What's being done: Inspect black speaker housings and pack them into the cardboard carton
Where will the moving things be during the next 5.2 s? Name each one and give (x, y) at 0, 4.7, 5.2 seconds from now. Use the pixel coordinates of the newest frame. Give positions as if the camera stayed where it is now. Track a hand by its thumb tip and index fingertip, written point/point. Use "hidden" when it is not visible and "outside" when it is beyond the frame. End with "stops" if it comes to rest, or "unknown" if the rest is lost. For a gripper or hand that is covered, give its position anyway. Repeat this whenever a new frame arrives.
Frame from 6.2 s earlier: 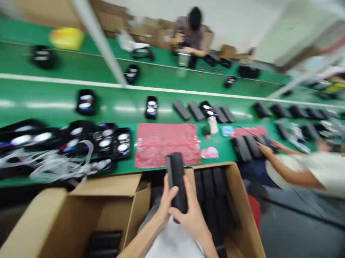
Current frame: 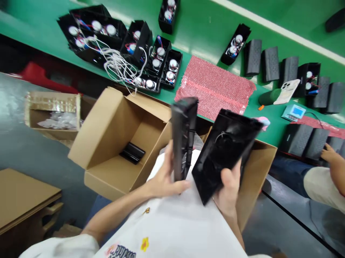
black speaker grille panel: (184, 138) (178, 233) (176, 218)
left hand: (186, 188)/(183, 143) (158, 211)/(206, 222) (165, 196)/(204, 206)

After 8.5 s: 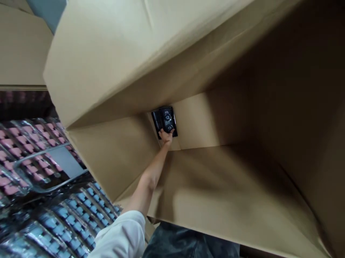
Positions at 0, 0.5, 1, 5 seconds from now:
black speaker grille panel: (158, 123) (171, 121) (172, 125) hidden
black speaker grille panel: (169, 120) (182, 121) (182, 121) hidden
left hand: (171, 129)/(165, 128) (177, 124)/(173, 124) (182, 137)/(178, 140) unknown

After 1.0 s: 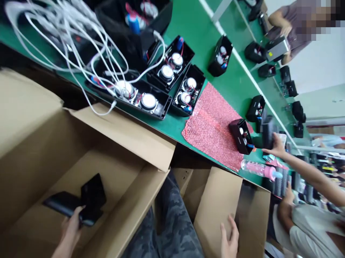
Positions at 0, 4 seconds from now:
black speaker grille panel: (94, 192) outside

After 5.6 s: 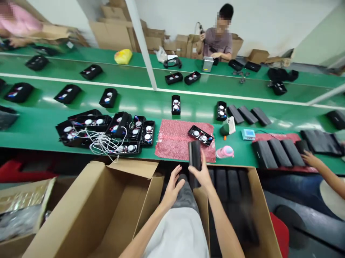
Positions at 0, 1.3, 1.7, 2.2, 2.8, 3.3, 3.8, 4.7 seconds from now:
black speaker grille panel: (195, 162) hidden hidden (165, 118) (165, 118) (165, 118) hidden hidden
open black speaker unit with drivers: (201, 135) (185, 136) (163, 155) (126, 168) (109, 172) (118, 189) (112, 181) (104, 170)
white charging cable: (103, 145) (103, 145) (103, 145) (103, 145) (103, 145) (108, 151) (102, 151) (101, 149)
left hand: (182, 182)/(180, 169) (146, 148)/(149, 150) (114, 151)/(116, 151) (104, 176)/(122, 163) (86, 187)/(100, 170) (90, 210)/(102, 191) unknown
right hand: (190, 165)/(202, 151) (178, 143)/(178, 130) (157, 158)/(159, 144) (118, 159)/(124, 153) (116, 169)/(112, 160) (112, 153)/(115, 153) (100, 149)/(107, 149) (103, 154)/(109, 151)

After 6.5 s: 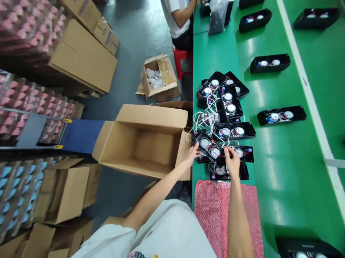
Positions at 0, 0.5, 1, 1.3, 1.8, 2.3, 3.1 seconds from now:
white charging cable: (218, 138) (211, 129) hidden hidden hidden hidden hidden
large open cardboard carton: (144, 145) (156, 148) (127, 146) (92, 158) outside outside hidden
taped cardboard carton: hidden hidden hidden (127, 167) (127, 167) (127, 167) (162, 142)
left hand: (199, 143)/(201, 145) (178, 173)/(177, 169) (149, 189)/(144, 192) (127, 195)/(128, 192) (18, 200)/(21, 198) (72, 179)/(77, 176) (140, 156)/(143, 159)
right hand: (227, 149)/(225, 148) (186, 192)/(189, 188) (140, 171)/(149, 171) (119, 178)/(128, 172) outside (91, 178)/(100, 180) (162, 152)/(164, 154)

